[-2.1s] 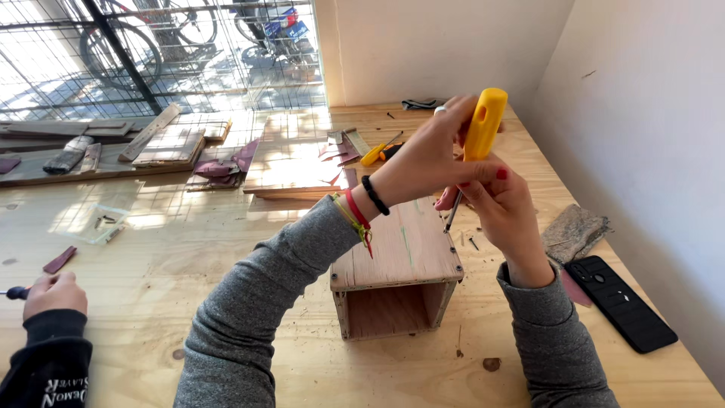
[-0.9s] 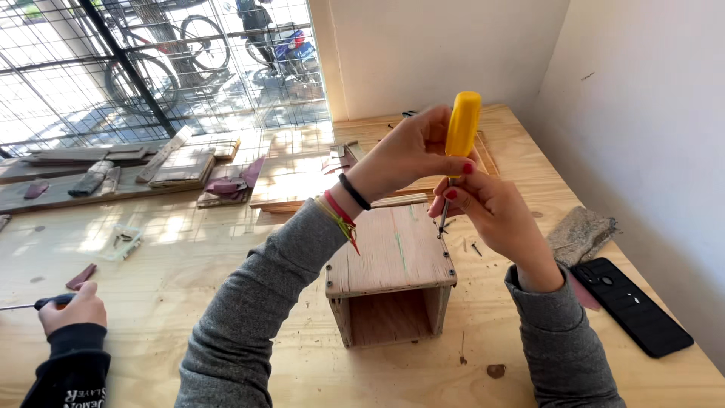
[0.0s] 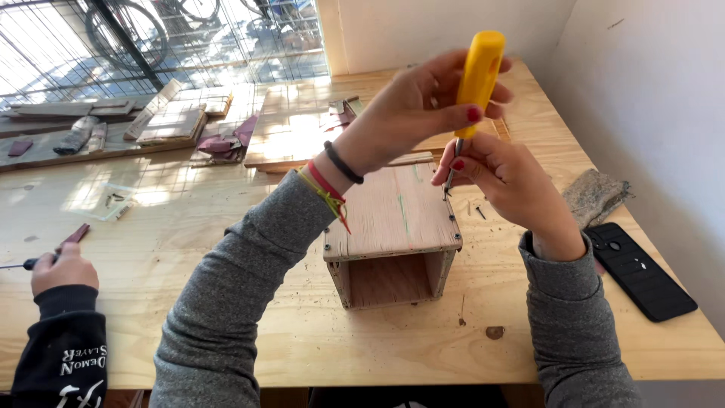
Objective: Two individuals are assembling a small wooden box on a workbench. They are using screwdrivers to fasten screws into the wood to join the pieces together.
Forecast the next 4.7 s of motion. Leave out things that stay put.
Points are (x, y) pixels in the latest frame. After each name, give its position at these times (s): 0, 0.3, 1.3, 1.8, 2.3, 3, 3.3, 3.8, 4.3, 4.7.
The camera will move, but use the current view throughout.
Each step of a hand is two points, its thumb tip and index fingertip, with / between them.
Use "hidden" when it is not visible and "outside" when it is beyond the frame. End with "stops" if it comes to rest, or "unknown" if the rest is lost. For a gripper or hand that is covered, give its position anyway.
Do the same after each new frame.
large yellow screwdriver: (473, 100) (460, 91) (483, 83) (478, 74) (472, 86) (460, 81) (473, 80) (490, 109) (500, 107) (496, 109)
left hand: (484, 113)/(500, 63) (512, 103)/(516, 83) (518, 105)/(485, 74) (502, 94)/(507, 46) (465, 110)/(498, 70) (479, 120)/(455, 78) (485, 116)/(480, 62) (490, 142)/(499, 88) (496, 141)/(510, 89) (488, 142)/(515, 88)
right hand: (457, 159)/(444, 169) (452, 158)/(446, 169) (463, 158)/(456, 167) (458, 154)/(453, 164) (458, 157)/(451, 168) (461, 180)/(456, 177) (472, 165)/(467, 164) (486, 183)/(485, 177) (474, 178)/(475, 178) (469, 183)/(481, 184)

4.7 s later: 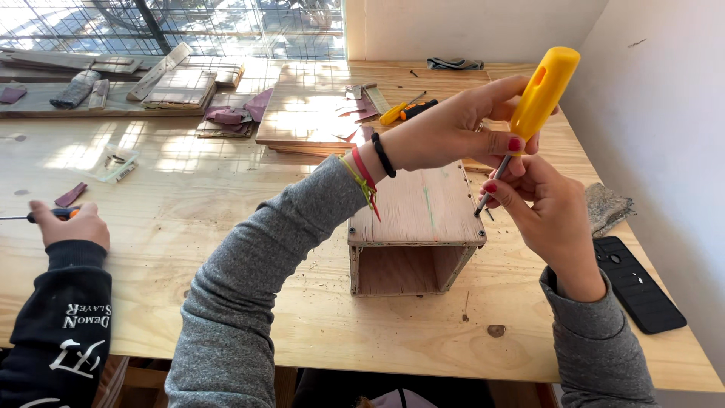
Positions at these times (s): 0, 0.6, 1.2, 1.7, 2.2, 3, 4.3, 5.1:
large yellow screwdriver: (532, 113) (530, 116) (529, 121) (536, 117) (536, 113) (539, 118) (508, 107) (538, 107)
left hand: (526, 145)/(558, 94) (535, 98)/(580, 85) (528, 110)/(594, 75) (569, 124)/(606, 72) (574, 116)/(553, 84) (537, 95)/(601, 80) (524, 85)/(537, 63) (548, 104)/(589, 73)
right hand: (490, 184)/(502, 187) (490, 182)/(490, 194) (491, 182)/(482, 191) (489, 185)/(485, 193) (563, 120)/(552, 94) (532, 142)/(521, 131) (498, 141)/(498, 112) (538, 128)/(506, 141)

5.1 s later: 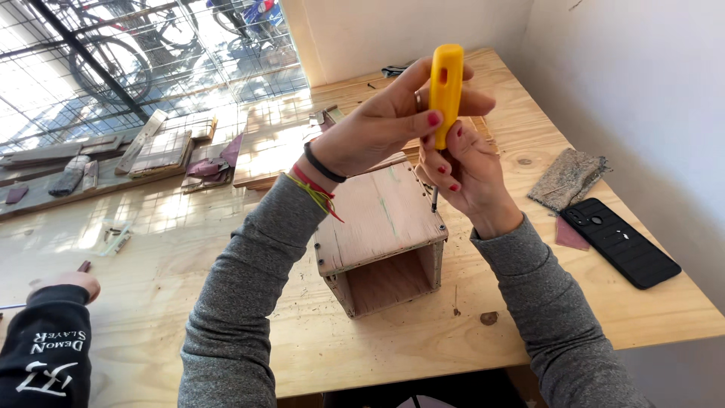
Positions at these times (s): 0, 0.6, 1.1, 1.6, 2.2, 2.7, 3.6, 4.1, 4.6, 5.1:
large yellow screwdriver: (443, 111) (422, 111) (448, 124) (460, 113) (465, 107) (433, 115) (433, 164) (440, 171) (406, 171) (441, 138)
left hand: (439, 111)/(471, 73) (421, 100)/(435, 63) (455, 112)/(467, 100) (458, 127)/(472, 142) (418, 264)/(416, 241) stops
right hand: (456, 127)/(432, 145) (452, 107)/(427, 129) (427, 58)/(493, 78) (437, 57)/(436, 63) (470, 19)/(468, 59) (425, 43)/(421, 79) (462, 91)/(504, 115) (485, 125)/(516, 137) (419, 108)/(466, 129) (448, 52)/(474, 79)

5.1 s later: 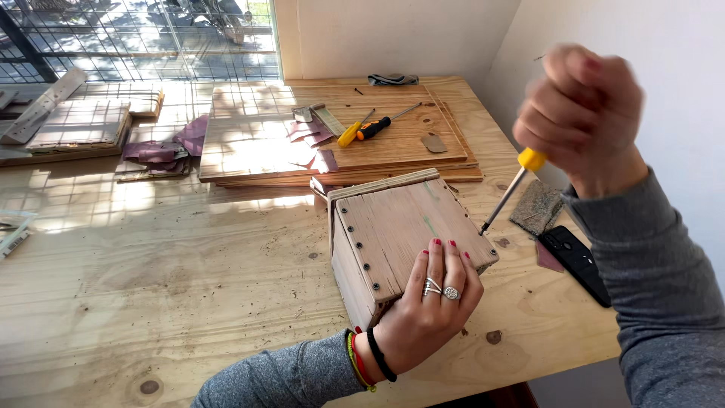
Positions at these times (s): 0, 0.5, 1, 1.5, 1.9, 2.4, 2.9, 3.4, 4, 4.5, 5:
large yellow screwdriver: (535, 154) (537, 174) (543, 182) (543, 154) (559, 169) (550, 181) (542, 155) (551, 147) (555, 156) (549, 126) (537, 136)
left hand: (465, 283)/(464, 258) (466, 281)/(466, 253) (463, 281)/(478, 256) (458, 289)/(482, 264) (453, 281)/(480, 262) (457, 283)/(483, 258) (456, 284)/(483, 259) (454, 287)/(483, 265) (458, 290)/(485, 264) (460, 289)/(486, 262) (463, 288)/(460, 228)
right hand: (577, 67)/(588, 100) (622, 99)/(611, 134) (618, 124)/(630, 145) (534, 124)/(574, 115) (588, 155)/(592, 141) (662, 71)/(649, 139) (552, 63)/(575, 110) (584, 65)/(583, 75) (553, 121)/(568, 107) (557, 73)/(573, 91) (555, 116)/(544, 119)

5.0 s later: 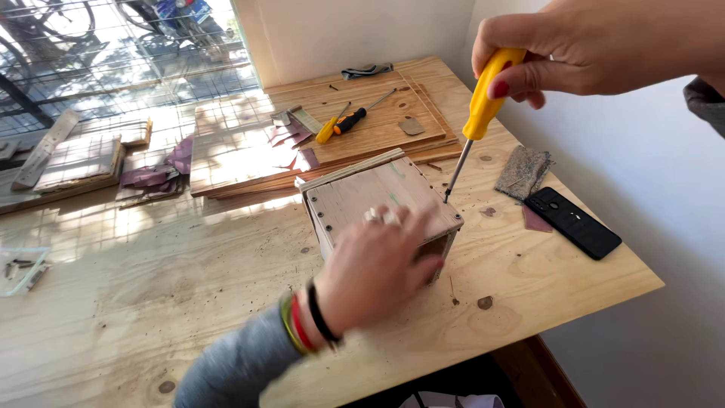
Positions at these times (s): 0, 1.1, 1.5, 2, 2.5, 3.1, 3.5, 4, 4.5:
large yellow screwdriver: (485, 104) (461, 115) (461, 115) (465, 110) (485, 117) (479, 105) (464, 109) (430, 106) (284, 218)
small dark screw: (445, 201) (445, 201) (445, 201) (445, 201) (445, 201) (445, 201) (445, 201) (445, 201) (434, 169)
left hand: (442, 261)/(434, 204) (458, 137)/(496, 127) (475, 142)/(462, 121) (469, 138)/(482, 131) (472, 137)/(498, 131) (476, 122)/(508, 97) (488, 141)/(482, 106) (455, 141)/(464, 137) (348, 229)/(348, 222)
right hand: (498, 82)/(490, 86) (457, 105)/(458, 87) (439, 57)/(454, 88) (442, 48)/(491, 75) unknown

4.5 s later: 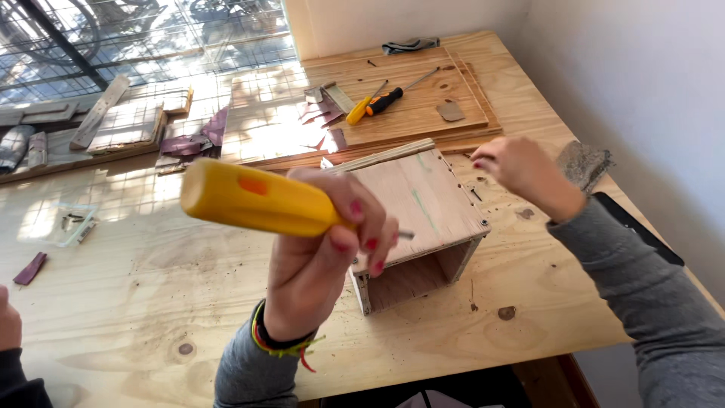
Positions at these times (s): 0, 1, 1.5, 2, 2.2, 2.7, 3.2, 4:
large yellow screwdriver: (289, 207) (500, 114) (501, 112) (492, 125) (495, 123) (524, 129) (495, 106) (495, 95)
left hand: (351, 225)/(354, 216) (518, 141)/(523, 135) (507, 140)/(519, 140) (495, 151)/(534, 146) (491, 148)/(517, 124) (515, 156)/(559, 128) (502, 133)/(524, 121) (492, 135)/(497, 121)
right hand: (474, 161)/(476, 158) (499, 34)/(534, 76) unknown

